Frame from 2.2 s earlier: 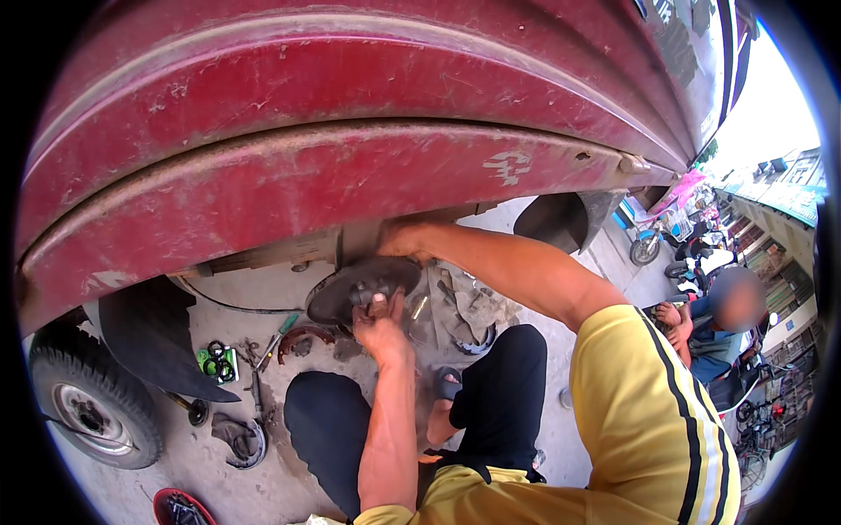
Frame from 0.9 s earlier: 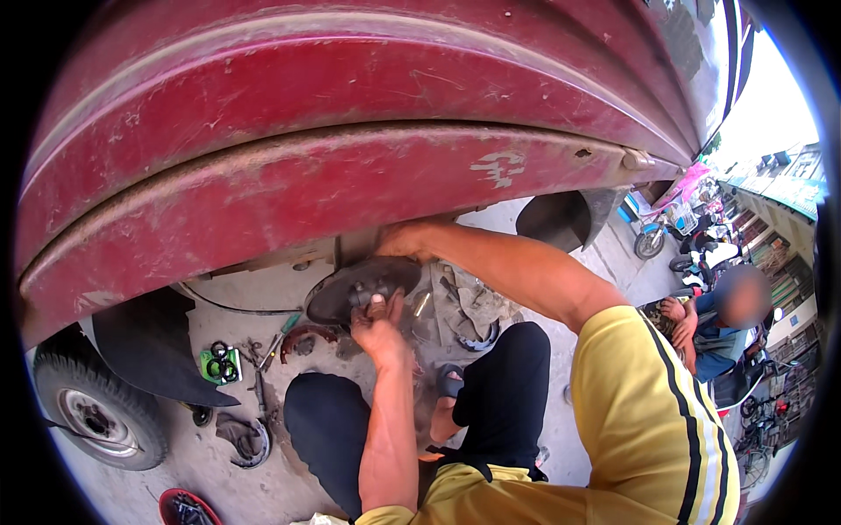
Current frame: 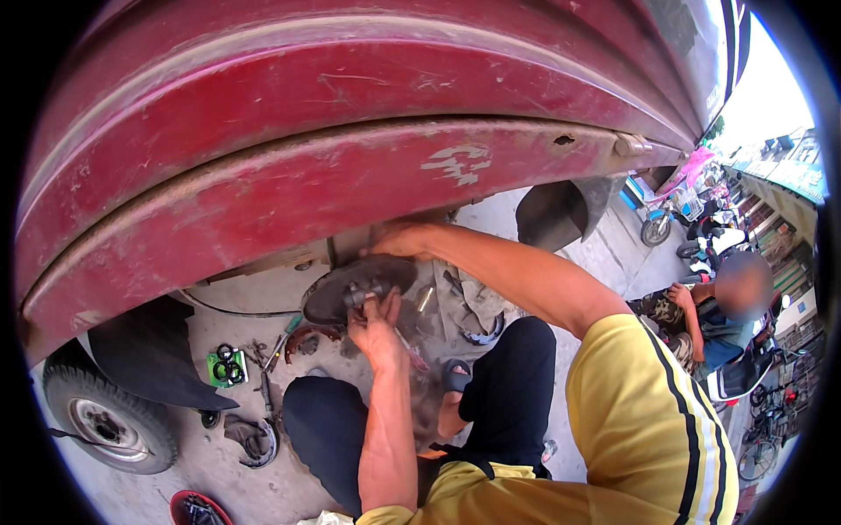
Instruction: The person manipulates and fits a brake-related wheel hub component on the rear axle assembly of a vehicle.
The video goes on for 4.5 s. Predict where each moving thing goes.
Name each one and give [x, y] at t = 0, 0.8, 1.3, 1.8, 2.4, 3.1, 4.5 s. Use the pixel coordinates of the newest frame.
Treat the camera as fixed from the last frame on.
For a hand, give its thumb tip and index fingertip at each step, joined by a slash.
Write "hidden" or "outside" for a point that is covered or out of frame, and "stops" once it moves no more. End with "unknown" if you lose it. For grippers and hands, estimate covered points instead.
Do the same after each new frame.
left hand: [369, 294]/[369, 291] [370, 291]/[365, 286] [372, 293]/[368, 290] [350, 313]/[342, 311] [343, 257]/[339, 265] [336, 263]/[334, 259] [350, 263]/[345, 260]
right hand: [364, 256]/[367, 258] [362, 259]/[364, 256] [365, 262]/[367, 262] [372, 247]/[382, 257] [379, 251]/[385, 266] [382, 253]/[382, 271] [374, 259]/[369, 257]

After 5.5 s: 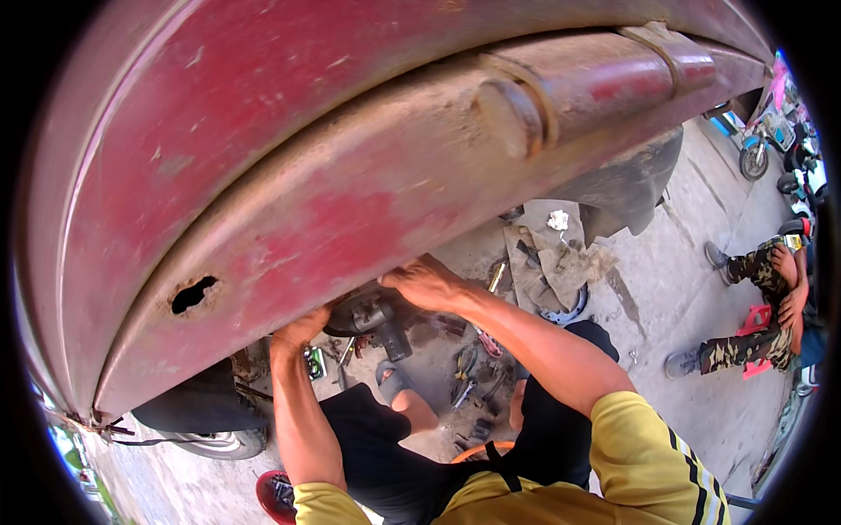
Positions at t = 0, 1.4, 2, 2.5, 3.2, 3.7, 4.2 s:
right hand: [384, 280]/[384, 280] [384, 265]/[393, 264] [384, 269]/[395, 271] [381, 267]/[390, 268] [375, 276]/[387, 277] [371, 278]/[379, 277] [354, 284]/[370, 278]

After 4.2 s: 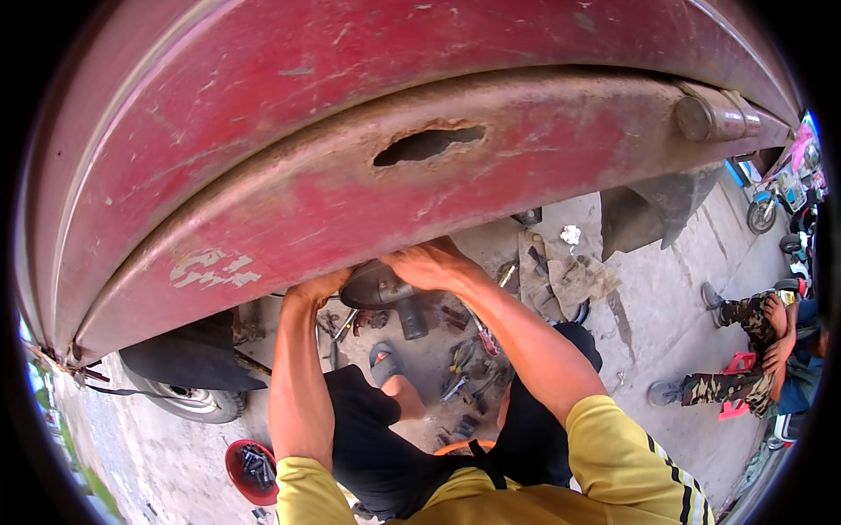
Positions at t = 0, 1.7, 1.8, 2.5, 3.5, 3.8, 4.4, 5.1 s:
left hand: [365, 253]/[366, 250] [377, 226]/[363, 214] [378, 226]/[365, 214] [353, 238]/[350, 233] [374, 254]/[381, 251] stops
right hand: [381, 254]/[395, 253] [389, 247]/[401, 254] [388, 247]/[400, 254] [388, 244]/[402, 252] [387, 249]/[397, 241] [388, 252]/[400, 245] [389, 244]/[399, 242] [409, 288]/[417, 254]

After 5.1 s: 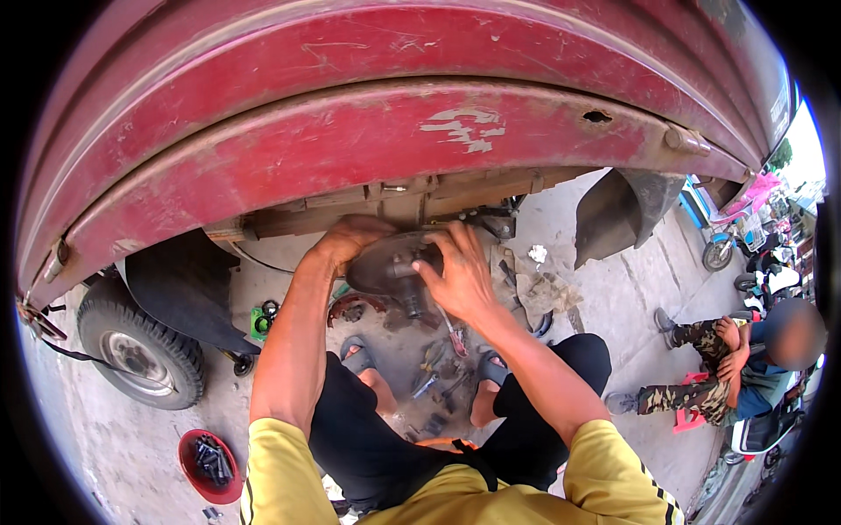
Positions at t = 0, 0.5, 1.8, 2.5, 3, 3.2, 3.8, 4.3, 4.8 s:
right hand: [423, 263]/[434, 233] [411, 250]/[411, 232] [392, 264]/[387, 270] [390, 261]/[387, 269] [389, 263]/[387, 267] [391, 261]/[389, 266] [394, 262]/[391, 267] [396, 264]/[392, 268] [421, 270]/[421, 270]

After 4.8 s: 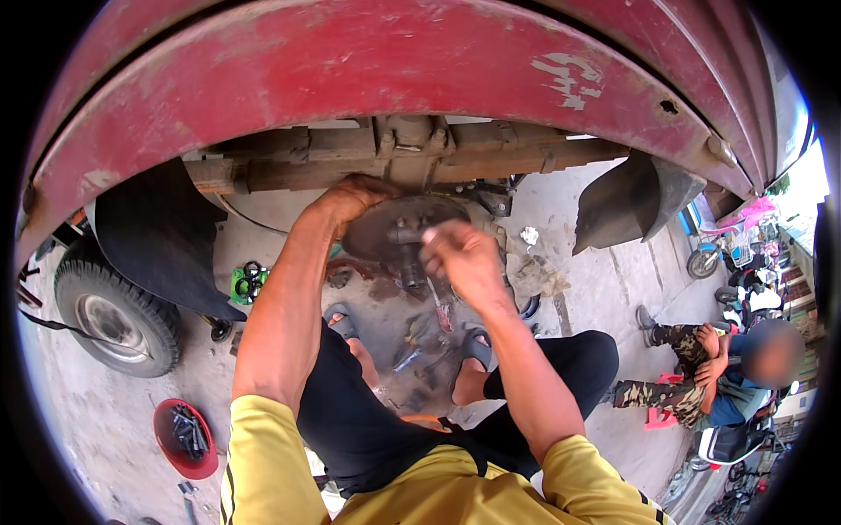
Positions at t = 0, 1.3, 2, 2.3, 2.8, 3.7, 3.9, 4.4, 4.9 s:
left hand: [396, 199]/[399, 196] [385, 195]/[387, 193] [376, 194]/[375, 189] [379, 193]/[379, 191] [392, 198]/[390, 197] stops
right hand: [426, 237]/[425, 238] [406, 193]/[411, 202] [401, 192]/[401, 199] [401, 194]/[405, 202] [405, 192]/[404, 198] [402, 189]/[414, 203] [402, 190]/[415, 205] [407, 190]/[419, 205] [411, 188]/[415, 202]

